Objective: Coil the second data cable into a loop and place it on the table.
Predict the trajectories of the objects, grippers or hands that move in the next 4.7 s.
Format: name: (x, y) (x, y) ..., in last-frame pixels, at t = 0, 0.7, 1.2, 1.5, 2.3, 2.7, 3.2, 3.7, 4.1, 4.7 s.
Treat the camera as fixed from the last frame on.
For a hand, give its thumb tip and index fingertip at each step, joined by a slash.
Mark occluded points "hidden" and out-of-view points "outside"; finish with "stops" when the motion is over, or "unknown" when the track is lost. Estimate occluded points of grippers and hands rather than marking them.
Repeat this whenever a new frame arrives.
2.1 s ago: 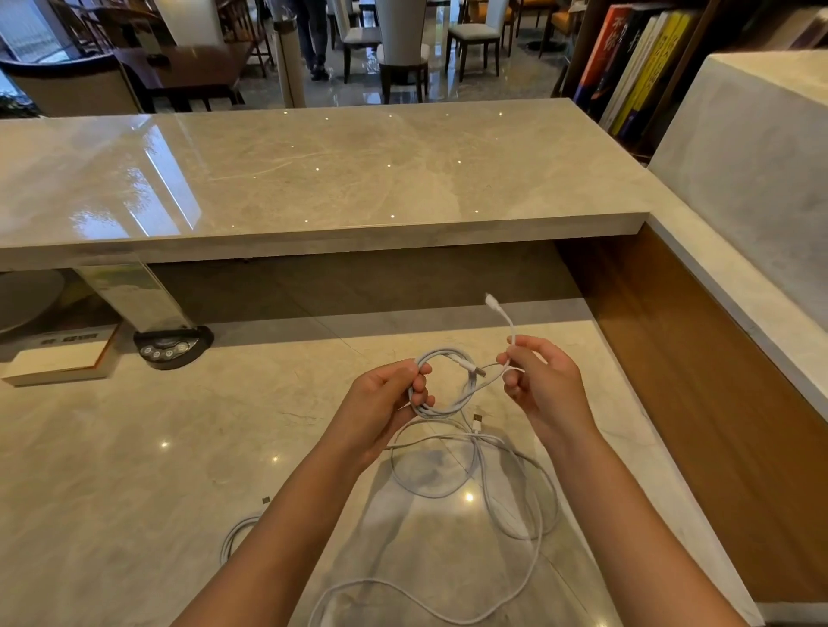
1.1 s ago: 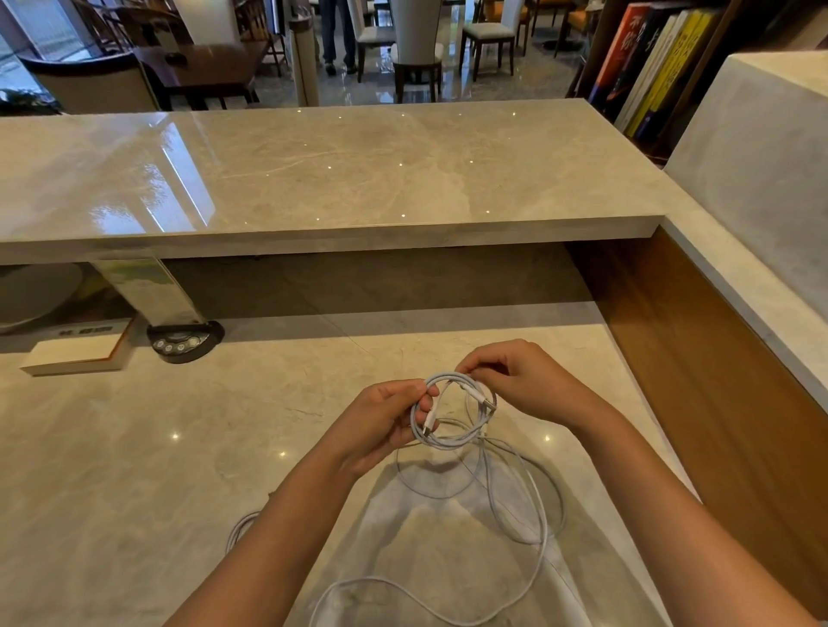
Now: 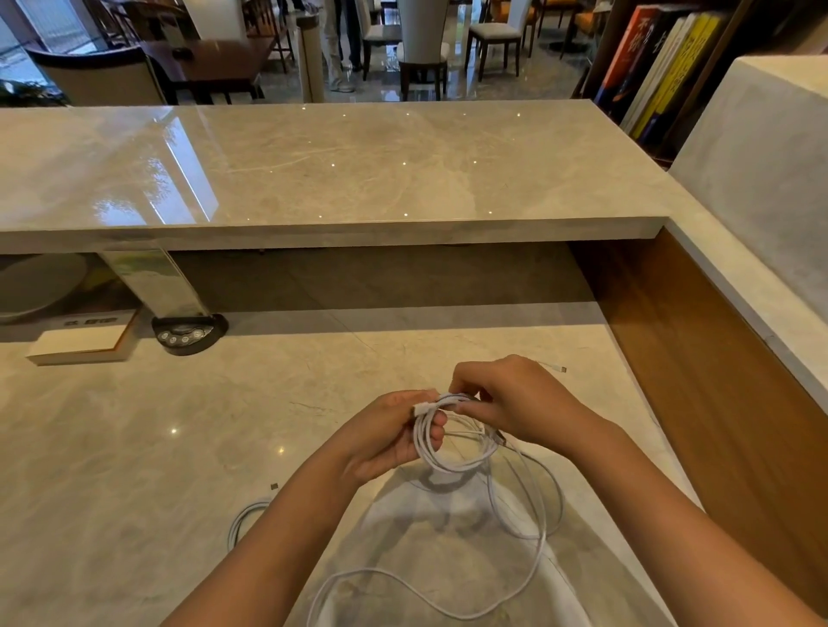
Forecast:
white data cable: (454, 434) (446, 422) (451, 424) (438, 417) (402, 419) (406, 427) (335, 444) (197, 536) (202, 546) (203, 544)
left hand: (440, 393)/(459, 407) (431, 397)/(458, 400) (438, 413)/(444, 391) (412, 402)/(428, 373) (386, 412)/(397, 379) (397, 419)/(404, 388) (341, 422)/(339, 390) (217, 534)/(222, 491) (228, 538)/(234, 508) (246, 544)/(236, 487)
right hand: (447, 404)/(451, 395) (456, 387)/(459, 387) (466, 397)/(455, 394) (461, 385)/(454, 384) (433, 414)/(423, 407) (438, 406)/(439, 400) (390, 418)/(388, 408) (274, 499)/(274, 490) (280, 509)/(279, 500) (286, 536)/(269, 506)

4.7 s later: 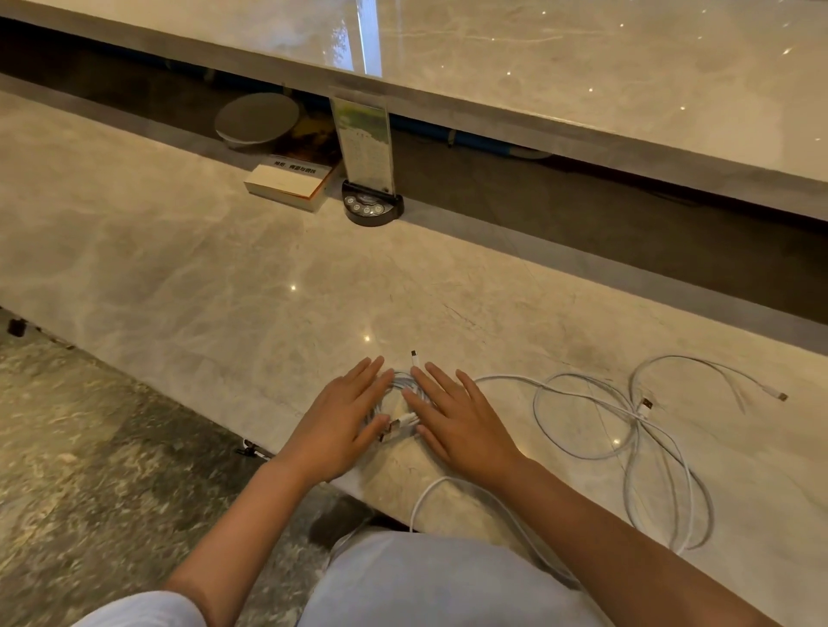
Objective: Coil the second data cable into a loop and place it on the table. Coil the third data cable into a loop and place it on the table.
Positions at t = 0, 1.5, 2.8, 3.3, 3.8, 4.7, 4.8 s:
white data cable: (397, 402) (479, 423) stops
white data cable: (608, 406) (664, 226) (628, 375) (644, 327) (612, 365) (627, 378) (627, 378)
left hand: (393, 412)/(390, 361) (625, 202)/(634, 205) (624, 350)/(637, 365) (574, 341)/(589, 361) (644, 325)/(658, 333) (641, 359)/(655, 363) (642, 350)/(662, 350)
right hand: (419, 421)/(408, 389) (765, 386)/(763, 362) (661, 391)/(665, 376) outside (662, 367)/(666, 380) (672, 361)/(668, 332) (673, 356)/(664, 352)

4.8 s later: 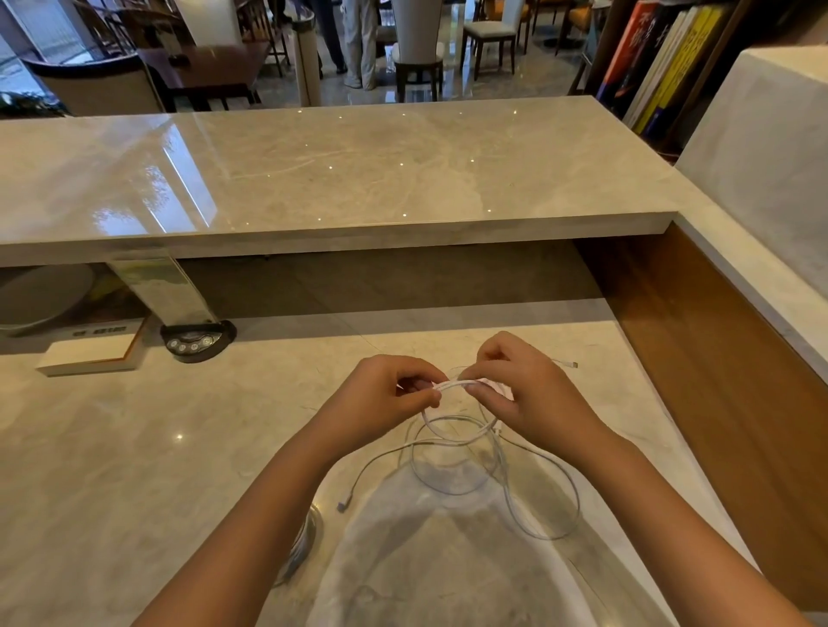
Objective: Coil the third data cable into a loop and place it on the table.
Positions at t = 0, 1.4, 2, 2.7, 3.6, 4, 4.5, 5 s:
white data cable: (455, 411) (482, 391) (416, 327) (439, 362) (416, 357) (386, 340) (425, 384) (425, 392)
left hand: (440, 390)/(454, 383) (448, 376)/(472, 386) (389, 304)/(410, 299) (409, 344)/(429, 347) (405, 344)/(422, 337) (354, 322)/(366, 317) (400, 361)/(416, 365) (397, 372)/(416, 379)
right hand: (465, 384)/(460, 382) (505, 350)/(508, 350) (473, 414)/(463, 430) (504, 322)/(525, 338) (422, 392)/(419, 382) (480, 434)/(473, 450) (487, 324)/(515, 337) (471, 316)/(485, 331)

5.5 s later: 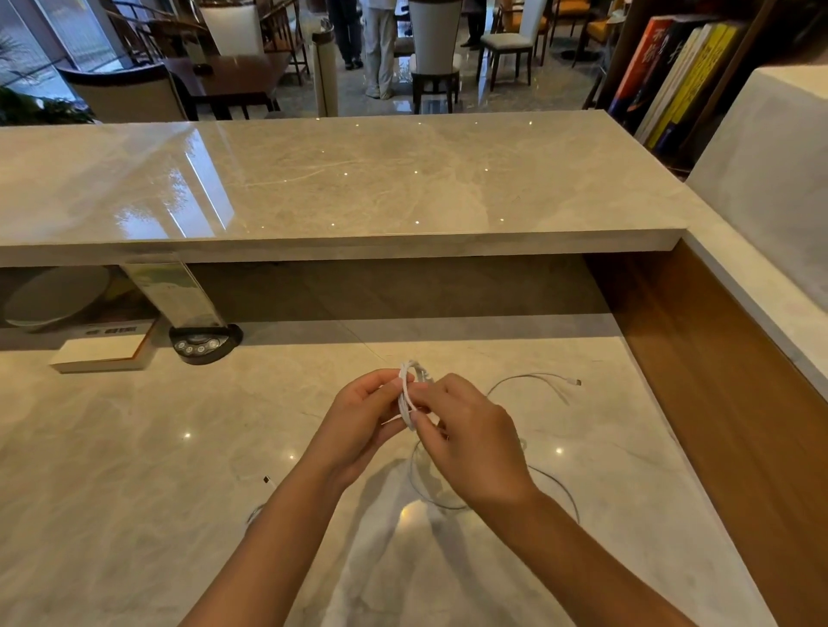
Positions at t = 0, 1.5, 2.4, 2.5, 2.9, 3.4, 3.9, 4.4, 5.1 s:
white data cable: (410, 393) (455, 396) (470, 399) (472, 399) (444, 377) (473, 401) (462, 403) (474, 425) (485, 440)
left hand: (405, 379)/(426, 375) (423, 374)/(441, 368) (441, 372)/(458, 376) (435, 370)/(452, 374) (409, 360)/(424, 357) (444, 375)/(459, 379) (435, 379)/(452, 383) (452, 399)/(469, 409) (466, 422)/(500, 428)
right hand: (412, 414)/(404, 392) (506, 408)/(493, 395) (495, 393)/(501, 389) (516, 385)/(516, 381) (612, 402)/(599, 390) (514, 414)/(501, 416) (477, 419)/(475, 359) (517, 346)/(506, 351) (504, 371)/(489, 351)

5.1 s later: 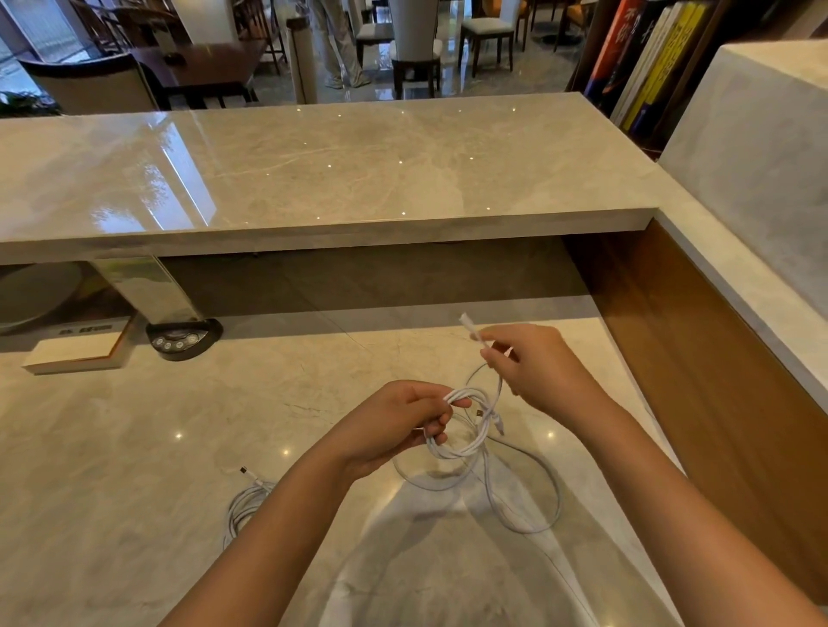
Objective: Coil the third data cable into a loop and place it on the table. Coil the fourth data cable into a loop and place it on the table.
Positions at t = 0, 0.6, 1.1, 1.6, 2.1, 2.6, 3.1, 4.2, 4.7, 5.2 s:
white data cable: (462, 420) (440, 387) (435, 389) (435, 403) (439, 417) (433, 413) (396, 412) (237, 514) (238, 521) (253, 510)
left hand: (443, 403)/(476, 408) (407, 375)/(433, 372) (405, 374)/(429, 375) (410, 382)/(430, 396) (418, 396)/(445, 392) (416, 405)/(429, 378) (377, 413)/(384, 386) (223, 530)/(223, 511) (229, 532)/(226, 506) (360, 479)/(359, 449)
right hand: (480, 352)/(465, 334) (470, 370)/(452, 374) (488, 376)/(471, 361) (473, 390)/(447, 386) (432, 385)/(442, 380) (446, 374)/(460, 392) (429, 415)/(424, 398) (270, 490)/(274, 488) (272, 495)/(276, 495) (399, 477)/(394, 453)

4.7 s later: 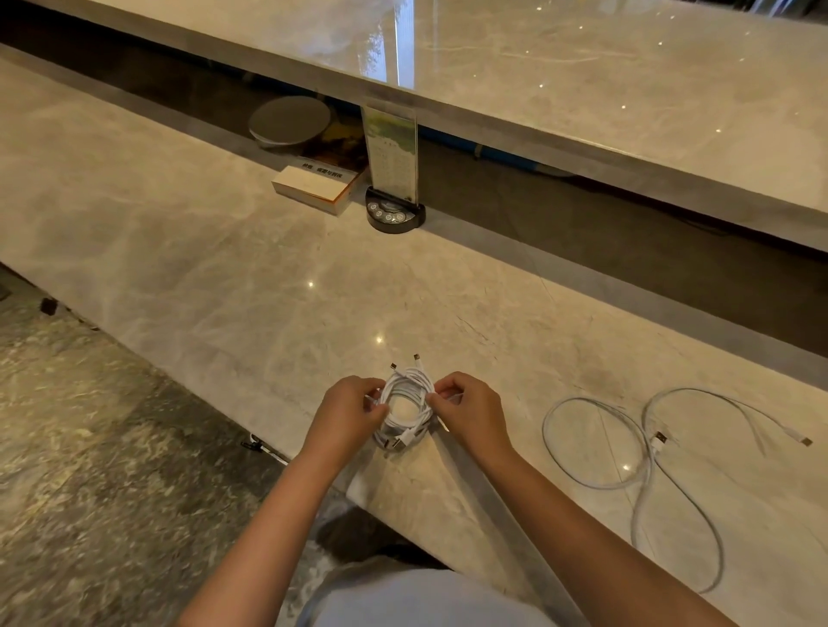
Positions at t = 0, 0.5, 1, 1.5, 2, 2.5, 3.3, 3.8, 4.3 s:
white data cable: (406, 401) (437, 404) stops
light grey data cable: (647, 459) (647, 459) (646, 459) (721, 452) (691, 435) (719, 508) (682, 484) (699, 467) (714, 454)
left hand: (385, 401)/(387, 378) (517, 428)/(526, 401) (537, 476)/(555, 475) (649, 379)/(650, 395) (613, 371)/(639, 396) (693, 446)/(719, 480) (652, 417)/(683, 434) (650, 411)/(684, 429) (669, 410)/(681, 424)
right hand: (429, 393)/(431, 394) (546, 447)/(552, 423) (638, 521)/(639, 493) (777, 433)/(775, 423) outside (711, 438)/(707, 447) (700, 453)/(687, 439) (740, 434)/(739, 416) (766, 422)/(760, 407)

